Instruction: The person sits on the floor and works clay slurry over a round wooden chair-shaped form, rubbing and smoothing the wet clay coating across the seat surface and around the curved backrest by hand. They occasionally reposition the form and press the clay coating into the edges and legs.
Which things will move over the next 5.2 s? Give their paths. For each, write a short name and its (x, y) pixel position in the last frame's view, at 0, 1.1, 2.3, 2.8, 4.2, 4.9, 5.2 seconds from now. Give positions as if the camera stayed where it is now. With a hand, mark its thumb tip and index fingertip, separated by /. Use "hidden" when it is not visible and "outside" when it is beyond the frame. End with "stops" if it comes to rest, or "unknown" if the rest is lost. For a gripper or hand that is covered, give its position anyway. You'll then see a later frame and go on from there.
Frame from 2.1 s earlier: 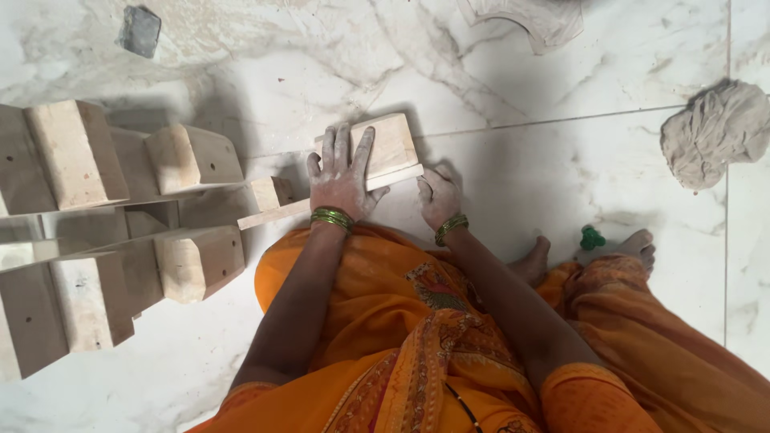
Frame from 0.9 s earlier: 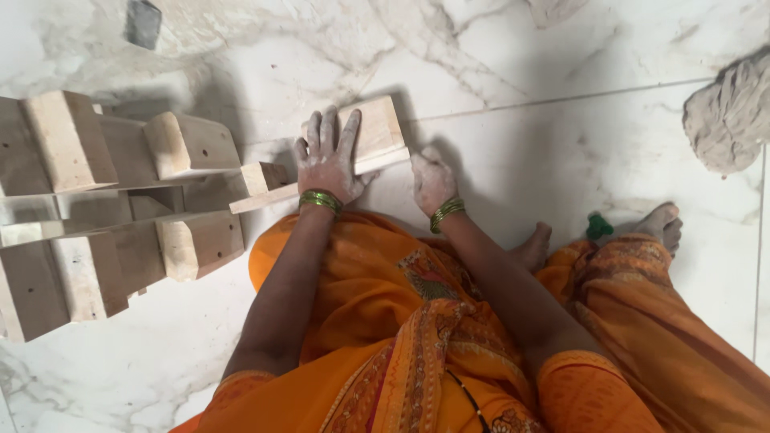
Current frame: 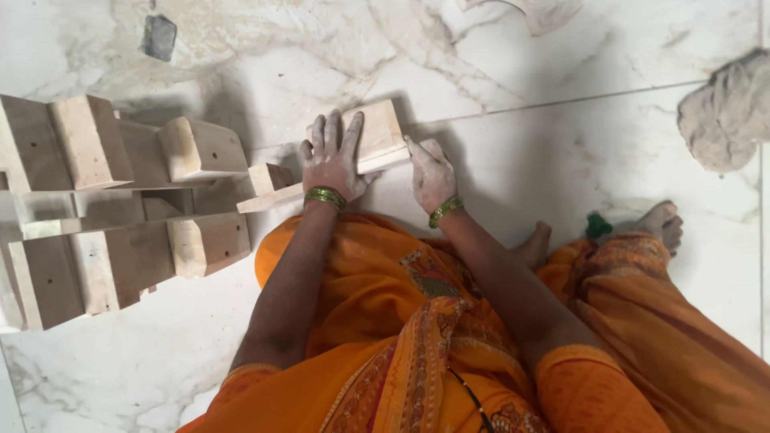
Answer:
pale wooden bracket with blocks: (361, 152) (362, 152) (364, 157) (349, 161) (293, 118) (200, 166) (200, 166)
small grey sandpaper piece: (408, 142) (413, 145) (520, 126) (598, 194) (558, 229) (573, 235) (578, 243)
left hand: (378, 177)/(356, 116) (379, 180)/(360, 117) (382, 173)/(359, 122) (289, 157)/(226, 160) (276, 124)/(224, 97) (213, 186)/(125, 200) (303, 192)/(259, 194)
right hand: (417, 160)/(410, 142) (424, 152)/(413, 149) (535, 134)/(528, 131) (635, 213)/(601, 188) (578, 238)/(559, 212) (593, 245)/(571, 216) (601, 253)/(576, 222)

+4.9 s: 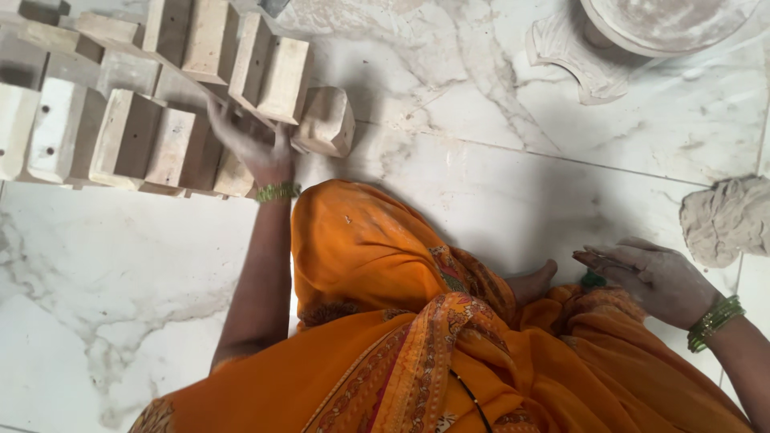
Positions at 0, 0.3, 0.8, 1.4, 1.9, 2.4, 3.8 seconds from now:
small round wooden chair: (656, 19) (656, 19) (656, 19) (691, 7) (554, 117) (542, 138) (505, 142)
small grey sandpaper piece: (584, 256) (588, 262) (629, 265) (638, 272) (611, 212) hidden (545, 166)
left hand: (283, 123)/(213, 101) (353, 159)/(314, 148) (560, 87)/(539, 78) (589, 34)/(544, 50) (531, 209)/(508, 212) (455, 158)/(452, 160) (444, 177)/(464, 179)
right hand: (597, 275)/(583, 245) (603, 280)/(587, 250) (640, 299)/(629, 258) (639, 306)/(634, 268) (609, 215)/(601, 206) (564, 190)/(544, 169) (623, 251)/(622, 216)

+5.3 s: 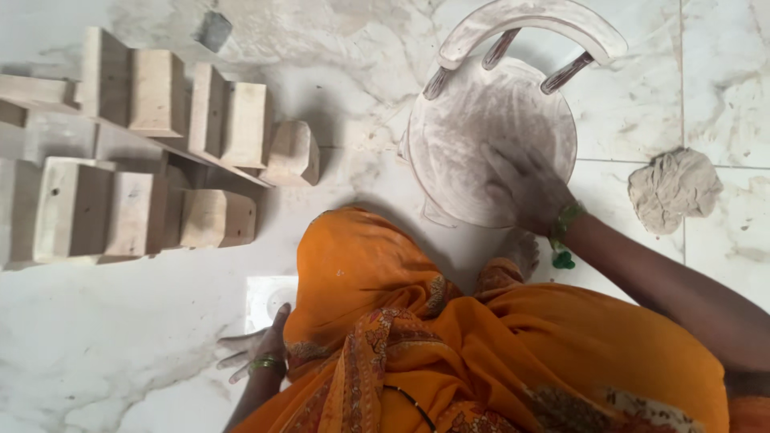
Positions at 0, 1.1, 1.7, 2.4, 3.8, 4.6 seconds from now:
small round wooden chair: (488, 137) (488, 137) (490, 137) (476, 157) (473, 168) (474, 166)
left hand: (271, 342)/(260, 342) (263, 341)/(245, 337) (436, 175)/(374, 137) (428, 207)/(409, 153) (418, 212)/(416, 176) (422, 212)/(418, 175)
right hand: (489, 187)/(486, 148) (414, 184)/(417, 139) (477, 153)/(497, 110) (443, 223)/(441, 177) (456, 242)/(446, 203) (500, 210)/(504, 160)

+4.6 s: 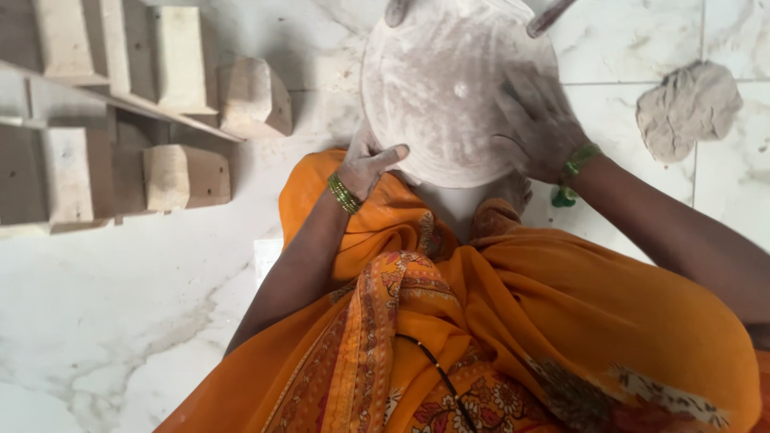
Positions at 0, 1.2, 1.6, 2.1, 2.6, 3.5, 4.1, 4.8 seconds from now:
small round wooden chair: (461, 89) (464, 66) (461, 80) stops
left hand: (405, 148)/(400, 107) (370, 122)/(402, 111) (345, 118)/(389, 97) (347, 120)/(395, 106) (352, 124)/(401, 105) (416, 154)/(420, 143) stops
right hand: (492, 140)/(496, 79) (399, 148)/(379, 101) (402, 177)/(375, 123) (411, 190)/(396, 143) (491, 176)/(487, 101) (469, 75)/(485, 17) (448, 65)/(478, 2) (498, 123)/(493, 95)

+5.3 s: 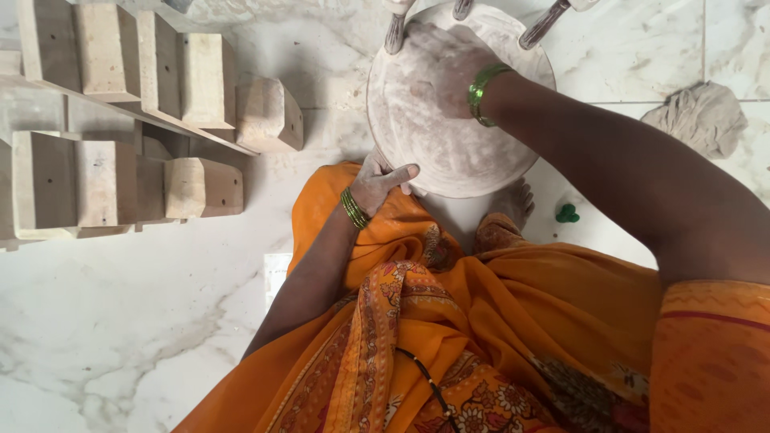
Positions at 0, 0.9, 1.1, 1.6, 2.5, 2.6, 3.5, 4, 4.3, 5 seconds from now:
small round wooden chair: (455, 120) (461, 98) (466, 95) (468, 94) (475, 80) (474, 76) (476, 77) (470, 73) (471, 65) (475, 71)
small grey sandpaper piece: hidden hidden (437, 142) (449, 149) (451, 120) (451, 120) hidden hidden hidden hidden
left hand: (416, 170)/(419, 150) (422, 158)/(422, 140) (420, 147)/(419, 132) (422, 161)/(408, 125) (430, 136)/(401, 110) (429, 137)/(398, 112) (412, 102)/(398, 72) (416, 109)/(401, 74) (406, 101)/(390, 65) (403, 101)/(397, 79)
right hand: (413, 87)/(413, 34) (458, 165)/(465, 106) (449, 207)/(444, 153) (456, 206)/(453, 158) (454, 184)/(451, 124) (454, 179)/(449, 125) (442, 165)/(443, 123) (462, 142)/(475, 95) (427, 99)/(435, 50) (418, 105)/(426, 55)

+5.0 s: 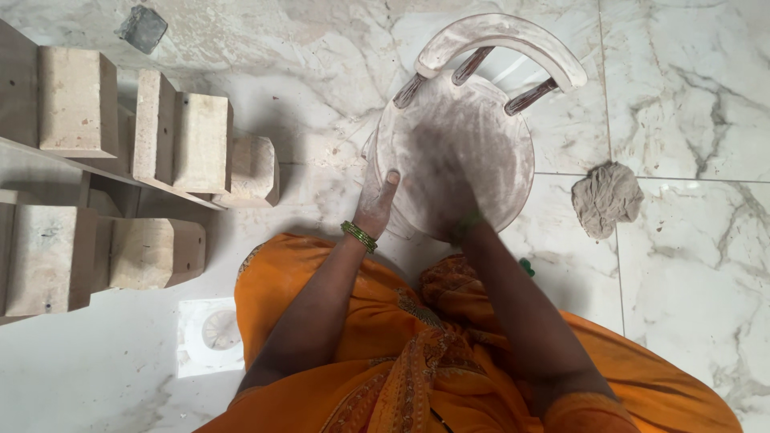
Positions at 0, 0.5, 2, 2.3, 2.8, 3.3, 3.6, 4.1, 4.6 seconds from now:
small round wooden chair: (460, 149) (455, 149) (453, 150) (455, 149) (456, 152) (455, 151) (461, 158) (459, 154) (437, 154)
left hand: (397, 172)/(382, 147) (398, 173)/(379, 136) (387, 172)/(375, 147) (362, 167)/(386, 158) (384, 179)/(375, 149) (384, 195)/(350, 161) (403, 225)/(357, 180) (454, 242)/(473, 215) (401, 222)/(425, 216)
right hand: (410, 177)/(419, 132) (444, 167)/(461, 133) (436, 162)/(446, 130) (380, 220)/(389, 177) (448, 229)/(464, 194) (476, 219)/(484, 192) (456, 240)/(469, 200) (487, 232)/(492, 202) (525, 240)/(516, 211)

